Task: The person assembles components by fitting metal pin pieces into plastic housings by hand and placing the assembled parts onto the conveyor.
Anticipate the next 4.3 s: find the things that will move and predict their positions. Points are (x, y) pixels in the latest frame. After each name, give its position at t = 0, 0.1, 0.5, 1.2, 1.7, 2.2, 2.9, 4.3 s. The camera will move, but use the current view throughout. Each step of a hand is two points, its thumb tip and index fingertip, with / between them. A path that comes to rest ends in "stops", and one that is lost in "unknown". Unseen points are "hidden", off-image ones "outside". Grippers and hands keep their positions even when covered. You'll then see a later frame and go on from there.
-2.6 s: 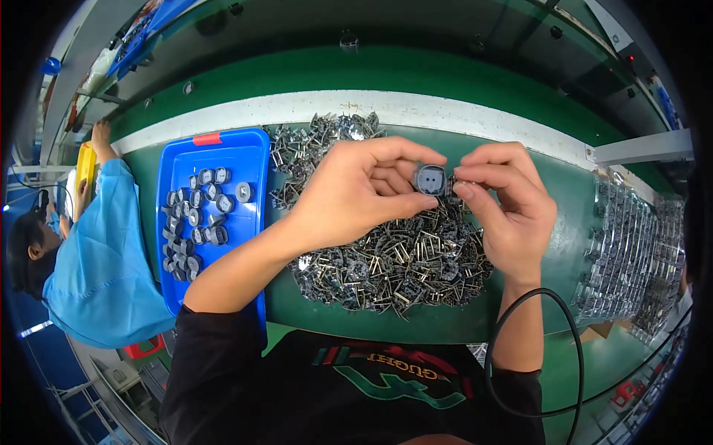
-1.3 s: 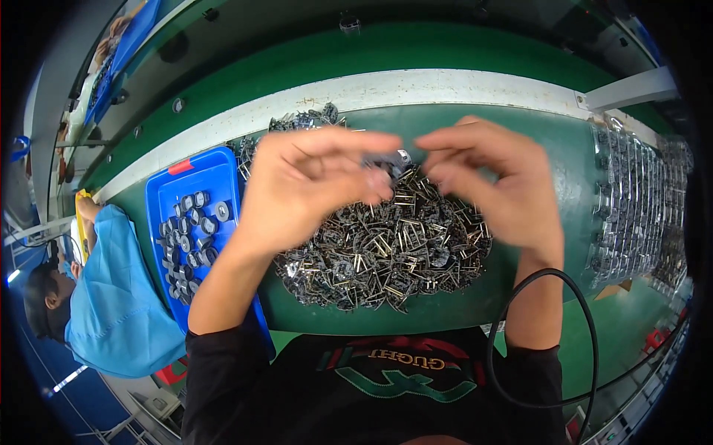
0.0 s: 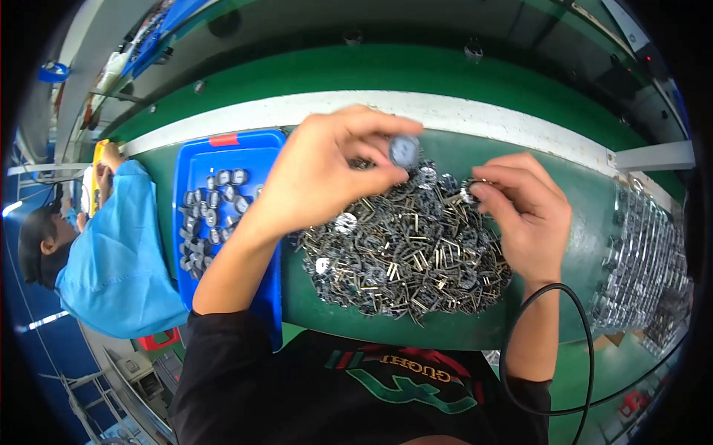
gray plastic housing: (404, 151) (426, 179) (435, 203) (404, 127) (336, 37) (514, 56) stops
metal pin piece: (470, 191) (464, 192) (451, 206) (401, 122) (339, 35) (514, 53) stops
gray plastic housing: (199, 86) (199, 86) (199, 86) (199, 86) (199, 86) (256, 96) (444, 167) (446, 197)
metal pin piece: hidden hidden hidden hidden hidden (466, 185) (485, 183) (455, 200)
left hand: (396, 175)/(411, 129) (417, 206)/(428, 159) (447, 231)/(427, 188) (397, 123)/(393, 104) (333, 31)/(324, 31) (260, 64)/(255, 53) (426, 172)/(444, 144) (441, 218)/(452, 176)
right hand: (476, 190)/(480, 172) (468, 193)/(475, 175) (452, 203)/(464, 195) (513, 172)/(502, 152) (464, 197)/(467, 190) (485, 193)/(486, 179) (494, 185)/(500, 178) (466, 202)/(472, 192)

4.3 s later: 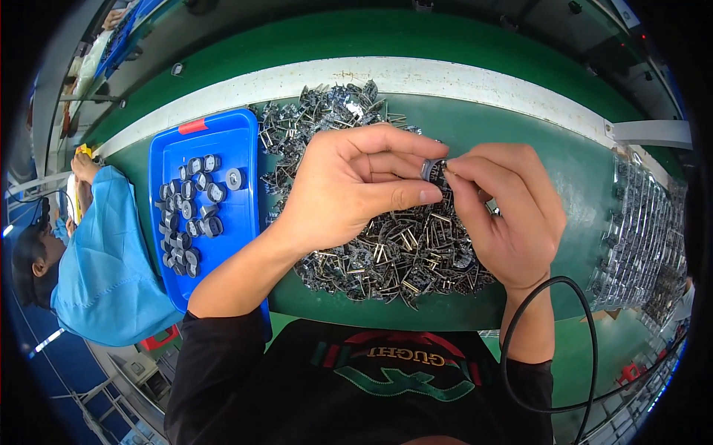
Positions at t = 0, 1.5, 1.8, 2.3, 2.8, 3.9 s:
gray plastic housing: (432, 171) (364, 1) outside outside stops
metal pin piece: (442, 172) outside outside outside stops
gray plastic housing: (177, 69) (177, 69) (177, 69) (215, 48) (380, 114) (435, 172)
metal pin piece: hidden hidden hidden (450, 177) (475, 163) (445, 174)
left hand: (428, 194)/(438, 147) (319, 19)/(320, 6) (293, 1)/(282, 6) (233, 51)/(230, 40) (391, 131)/(390, 88) (427, 200)/(447, 150)
right hand: (455, 175)/(462, 164) (482, 146)/(471, 134) (456, 162)/(450, 148) (462, 187)/(464, 179) (486, 178)/(494, 172) (455, 177)/(463, 161)

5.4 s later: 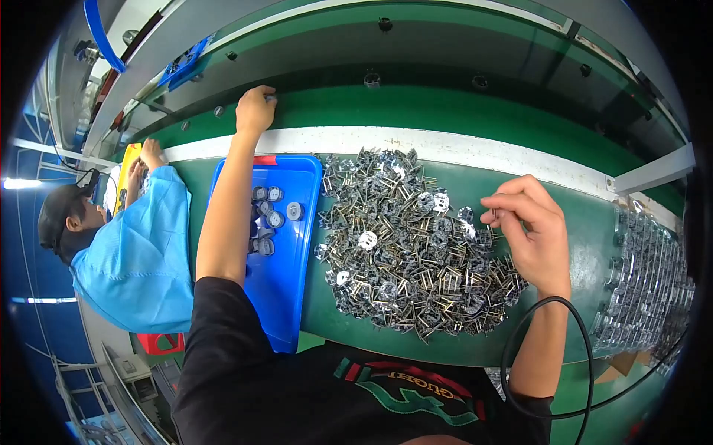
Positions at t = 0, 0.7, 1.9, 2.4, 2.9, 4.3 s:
gray plastic housing: (271, 99) (444, 201) (405, 107) (365, 80) stops
metal pin piece: (494, 212) (460, 208) (405, 104) (365, 77) stops
gray plastic housing: (218, 111) (218, 111) (218, 111) (218, 111) (320, 98) (446, 208)
left hand: (275, 98)/(273, 88) (451, 229)/(454, 193) (393, 104)/(397, 92) (318, 73)/(308, 69) (329, 113)/(331, 91) (445, 239)/(445, 206)
right hand: (501, 215)/(489, 202) (472, 218)/(477, 205) (533, 193)/(529, 166) (500, 199)/(489, 179) (474, 224)/(470, 212) (459, 223)/(463, 211)

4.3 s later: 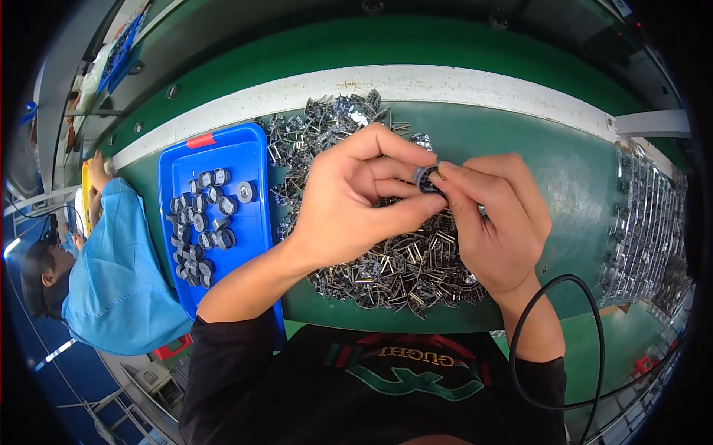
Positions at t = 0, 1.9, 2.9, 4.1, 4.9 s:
gray plastic housing: (427, 179) (494, 16) stops
metal pin piece: (437, 178) (474, 1) stops
gray plastic housing: (172, 91) (422, 193) (402, 196) (413, 190) (320, 17)
metal pin piece: hidden (458, 173) (411, 195) (421, 187) (318, 12)
gray plastic housing: (138, 128) (138, 128) (138, 128) (138, 128) (183, 94)
left hand: (427, 203)/(422, 161) (426, 211)/(445, 164) (425, 212)/(445, 158) (410, 194)/(426, 155) (266, 32)/(254, 21)
right hand: (442, 180)/(448, 168) (475, 173)/(469, 155) (443, 187)/(442, 173) (468, 181)/(457, 164) (463, 140)/(464, 133)

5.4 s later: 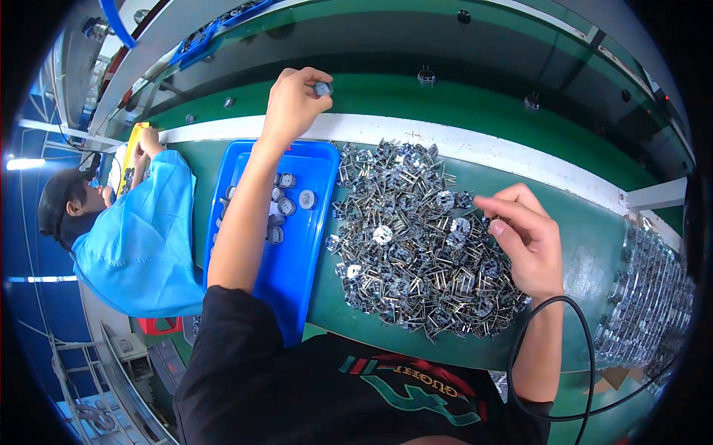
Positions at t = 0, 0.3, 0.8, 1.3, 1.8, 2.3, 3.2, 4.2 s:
gray plastic housing: (322, 89) (452, 179) (468, 223) (459, 215) (407, 84) (557, 120) stops
metal pin piece: hidden (489, 232) (473, 228) (460, 216) (409, 81) (557, 117) stops
gray plastic housing: (228, 102) (228, 102) (228, 102) (228, 102) (228, 102) (281, 118) (461, 198) (465, 230)
metal pin piece: hidden hidden hidden hidden hidden hidden (498, 218) (476, 226)
left hand: (329, 100)/(329, 83) (435, 192)/(444, 154) (454, 237)/(472, 205) (451, 219)/(461, 195) (388, 70)/(386, 64) (289, 82)/(280, 71) (451, 220)/(465, 186) (454, 248)/(477, 216)
right hand: (494, 226)/(482, 201) (490, 233)/(490, 217) (486, 227)/(494, 218) (485, 224)/(485, 207) (527, 227)/(516, 215) (481, 193)/(486, 191) (504, 216)/(508, 202) (491, 225)/(490, 213)

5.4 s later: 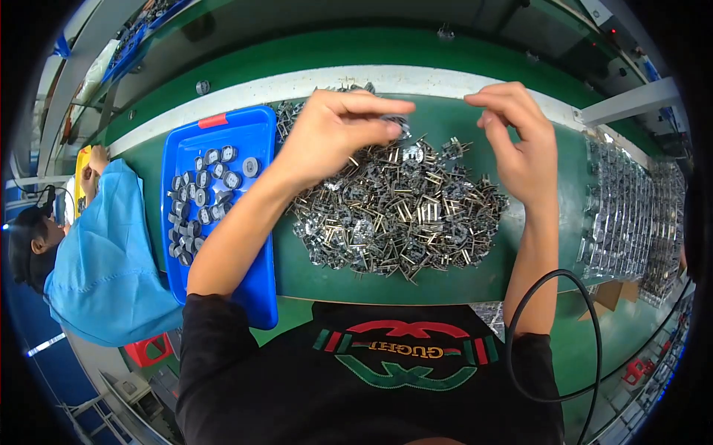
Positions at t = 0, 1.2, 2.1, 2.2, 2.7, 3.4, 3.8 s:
gray plastic housing: (396, 127) (363, 31) stops
metal pin piece: (400, 125) (363, 28) (363, 28) (363, 28) hidden hidden hidden
gray plastic housing: (202, 87) (302, 45) (415, 110) (419, 114) (405, 98) (426, 136) (427, 143)
metal pin piece: hidden hidden (435, 135) (443, 134) (450, 134) (447, 135) (436, 145)
left hand: (391, 129)/(404, 107) (295, 54)/(303, 45) (407, 133)/(421, 117) (415, 133)/(428, 119) (351, 82)/(392, 96) (414, 166)/(422, 115) (420, 179)/(430, 127)
right hand: (484, 122)/(469, 107) (472, 133)/(465, 119) (441, 139)/(439, 122) (447, 139)/(448, 121) (461, 135)/(462, 118) (458, 139)/(460, 119) (444, 147)/(449, 129)

